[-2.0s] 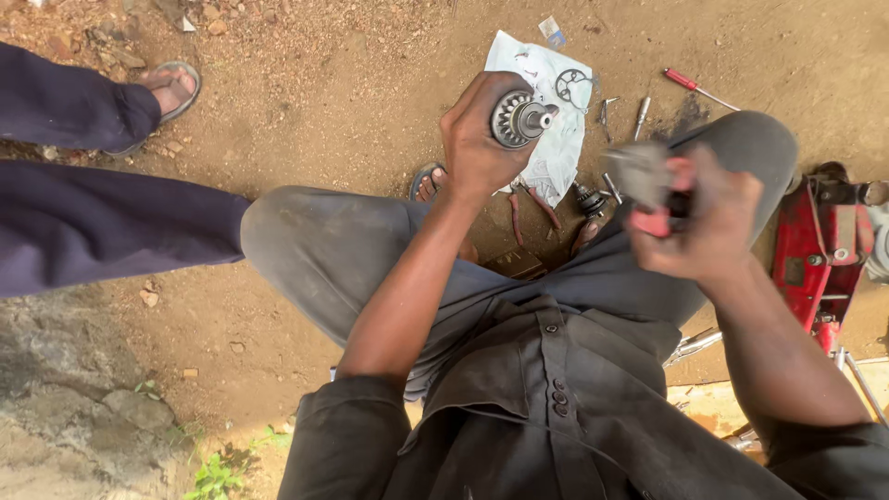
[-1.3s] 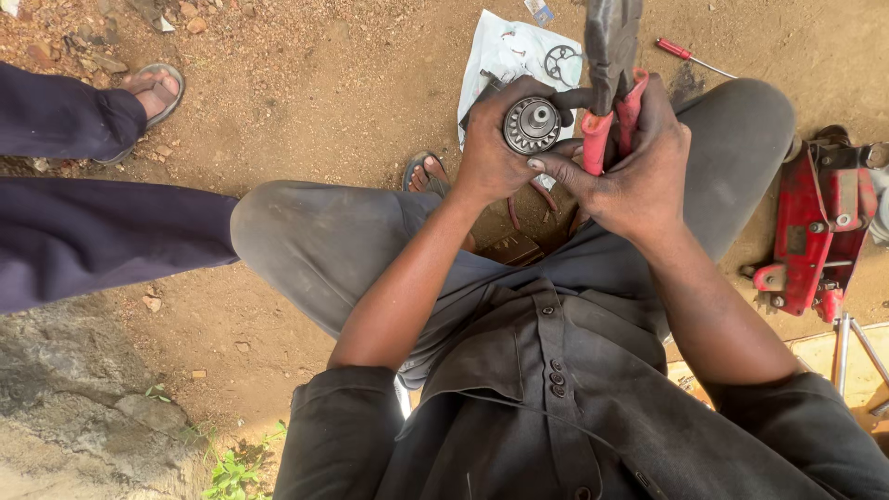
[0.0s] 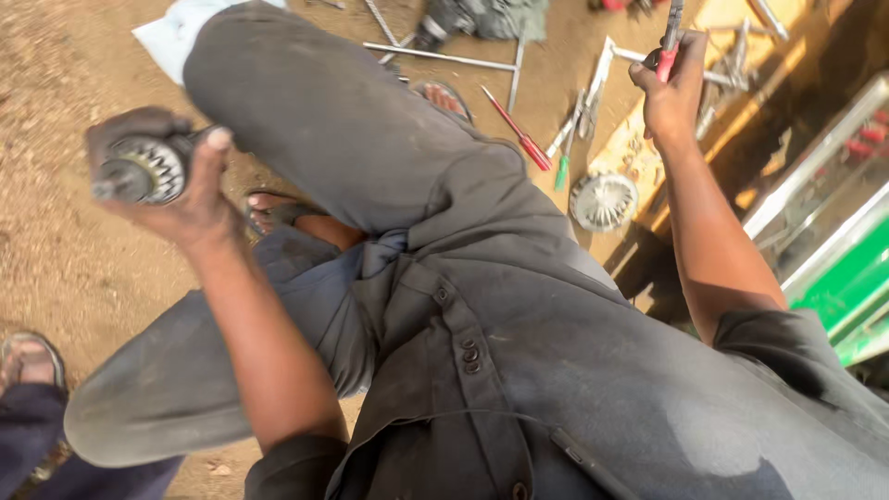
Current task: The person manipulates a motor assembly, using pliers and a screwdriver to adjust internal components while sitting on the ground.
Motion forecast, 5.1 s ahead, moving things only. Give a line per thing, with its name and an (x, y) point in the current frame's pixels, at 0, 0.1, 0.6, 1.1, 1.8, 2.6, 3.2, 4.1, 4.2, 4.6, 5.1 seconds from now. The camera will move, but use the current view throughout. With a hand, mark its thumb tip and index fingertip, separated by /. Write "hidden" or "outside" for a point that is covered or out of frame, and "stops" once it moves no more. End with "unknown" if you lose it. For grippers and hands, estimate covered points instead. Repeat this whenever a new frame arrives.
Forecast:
starter motor assembly with pinion gear: (144, 171) (140, 170) (143, 160) (144, 192) (148, 233) (91, 251) (118, 221) (123, 212) (121, 215) (115, 219) (112, 218)
red-handled combination pliers: (670, 44) (696, 102) (563, 145) (589, 97) outside (122, 112) (2, 42) (28, 118) (22, 152) (2, 179) (18, 150)
green-handled screwdriver: (565, 156) (565, 156) (565, 133) (564, 109) (123, 85) outside outside outside outside outside outside
left hand: (225, 127)/(148, 125) (227, 129)/(160, 131) (226, 122)/(151, 118) (201, 140)/(135, 151) (172, 193)/(123, 206) (107, 207)/(71, 220) (161, 184)/(134, 195) (156, 183)/(146, 175) (130, 187)/(125, 179) (115, 189)/(121, 185) (122, 188)/(119, 181)
right hand: (644, 73)/(671, 41) (668, 113)/(694, 87) (555, 168)/(574, 156) (566, 110)/(585, 98) (140, 11)/outside (39, 188)/(35, 153) outside outside outside outside outside

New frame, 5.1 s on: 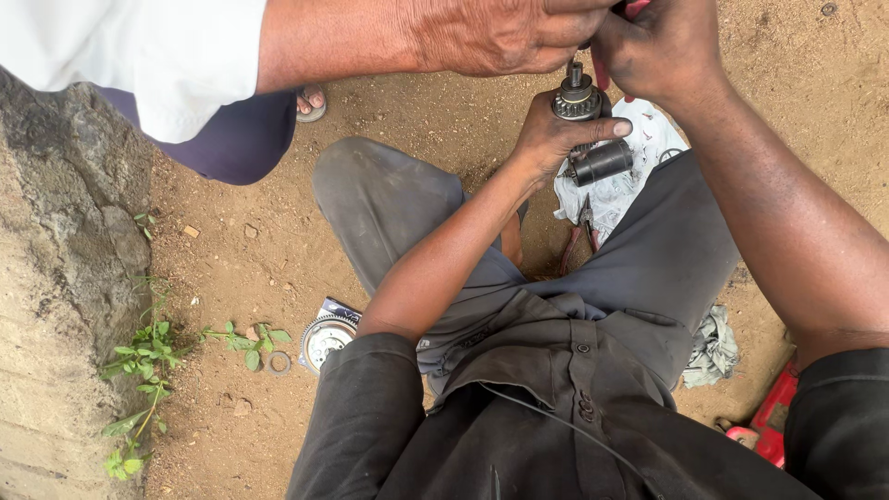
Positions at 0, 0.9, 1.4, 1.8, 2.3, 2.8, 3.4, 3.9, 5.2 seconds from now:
starter motor assembly with pinion gear: (579, 114) (582, 119) (583, 120) (585, 119) (584, 121) (583, 117) (565, 120) stops
red-handled combination pliers: (608, 49) (652, 51) (603, 35) (608, 50) (596, 57) (404, 10) stops
left hand: (622, 132)/(607, 120) (622, 142)/(599, 126) (622, 144)/(604, 133) (624, 145)/(606, 132) (624, 144)/(605, 133) (623, 144)/(611, 125) (611, 147)/(590, 110) (595, 149)/(580, 121) (594, 152)/(578, 122)
right hand: (598, 12)/(612, 50) (628, 13)/(629, 5) (562, 40)/(601, 51) (570, 12)/(577, 11) (560, 16)/(563, 20) (629, 151)/(641, 52) (547, 163)/(550, 107) (539, 161)/(544, 128) (539, 165)/(541, 136)

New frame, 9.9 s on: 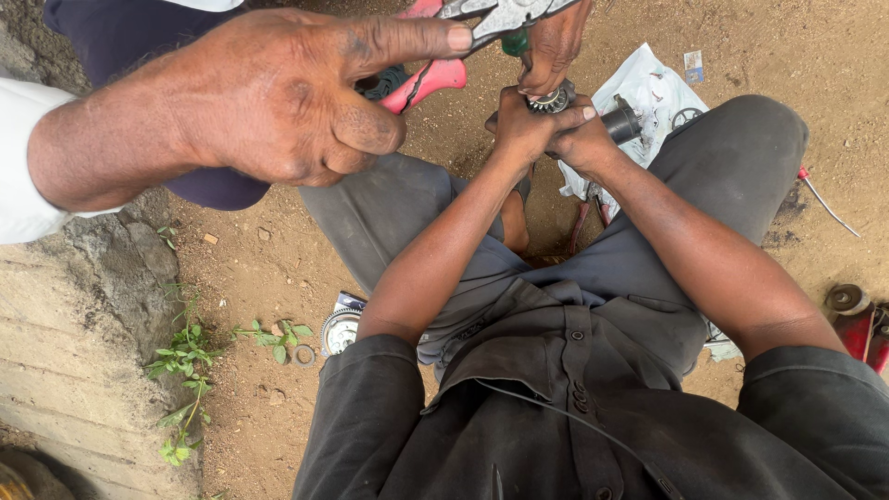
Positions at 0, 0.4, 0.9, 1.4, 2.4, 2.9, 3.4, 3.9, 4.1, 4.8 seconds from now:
starter motor assembly with pinion gear: (549, 99) (547, 100) (552, 106) (555, 105) (554, 102) (554, 102) (555, 102) (554, 106) (560, 119) (580, 136)
left hand: (589, 113)/(566, 98) (588, 112)/(567, 92) (594, 119)/(571, 96) (595, 117)/(566, 97) (591, 116)/(566, 96) (593, 116)/(565, 95) (593, 117)/(565, 96) (590, 121)/(568, 102) (597, 141)/(581, 110) (626, 152)/(607, 120)
right hand: (527, 137)/(529, 114) (529, 141)/(528, 115) (534, 139)/(536, 115) (533, 141)/(533, 117) (531, 139)/(533, 114) (532, 139)/(536, 117) (532, 137)/(536, 116) (537, 139)/(538, 119) (542, 148)/(545, 123) (554, 135)/(567, 127)

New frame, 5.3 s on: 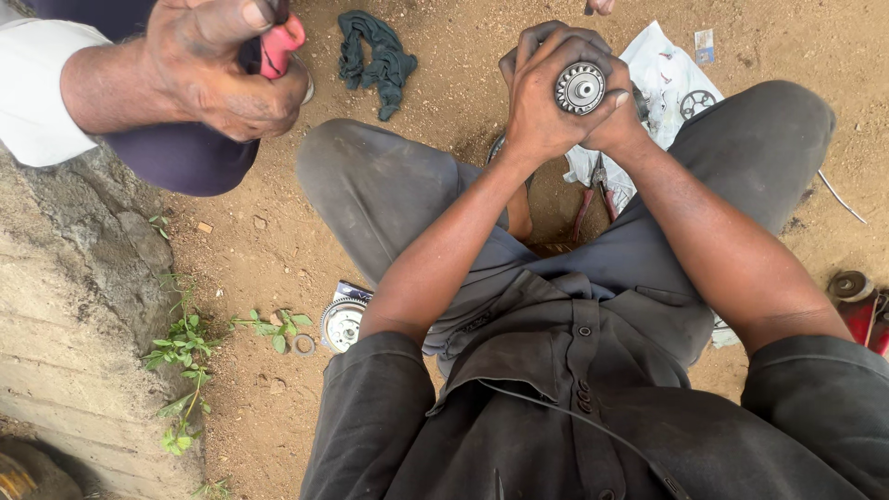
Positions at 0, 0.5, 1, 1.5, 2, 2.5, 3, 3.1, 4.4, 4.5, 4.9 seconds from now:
starter motor assembly with pinion gear: (581, 87) (586, 92) (581, 81) (577, 82) (576, 90) (574, 93) (574, 98) (569, 92) (568, 87) (576, 91) (671, 123)
left hand: (623, 102)/(602, 68) (630, 109)/(606, 48) (619, 104)/(602, 60) (618, 104)/(592, 51) (621, 101)/(594, 63) (617, 103)/(587, 61) (612, 105)/(582, 63) (610, 100)/(579, 68) (619, 98)/(578, 61) (631, 109)/(589, 64) (689, 151)/(709, 103)
right hand: (551, 103)/(563, 79) (551, 110)/(566, 73) (552, 107)/(565, 70) (553, 110)/(565, 76) (554, 106)/(556, 82) (550, 108)/(559, 81) (545, 109)/(558, 81) (549, 111)/(555, 82) (544, 113)/(561, 76) (558, 120)/(569, 87) (636, 160)/(662, 115)

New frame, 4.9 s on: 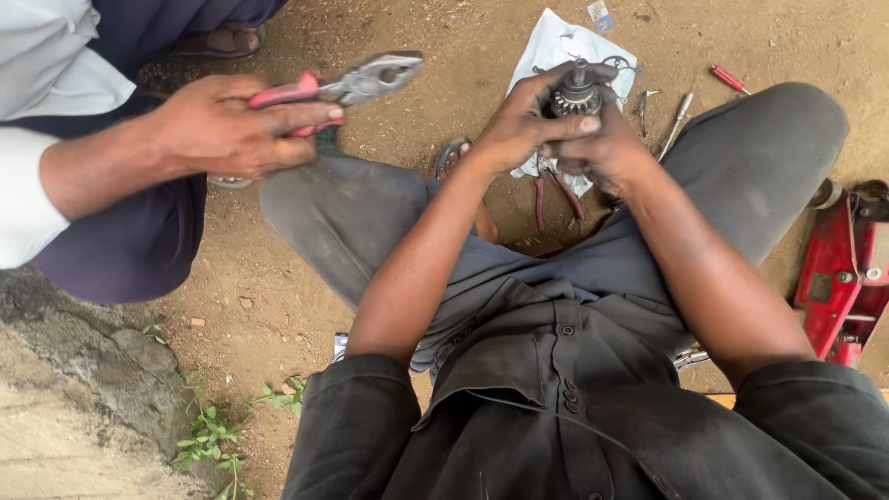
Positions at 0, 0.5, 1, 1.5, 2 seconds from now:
starter motor assembly with pinion gear: (575, 101) (649, 127) (658, 120) (656, 120) (675, 119)
left hand: (596, 124)/(601, 73) (660, 123)/(662, 67) (655, 118)/(658, 65) (668, 112)/(657, 62) (693, 137)/(676, 65)
right hand: (558, 143)/(568, 95) (615, 161)/(625, 140) (617, 157)/(627, 139) (619, 155)/(629, 132) (636, 145)/(663, 111)

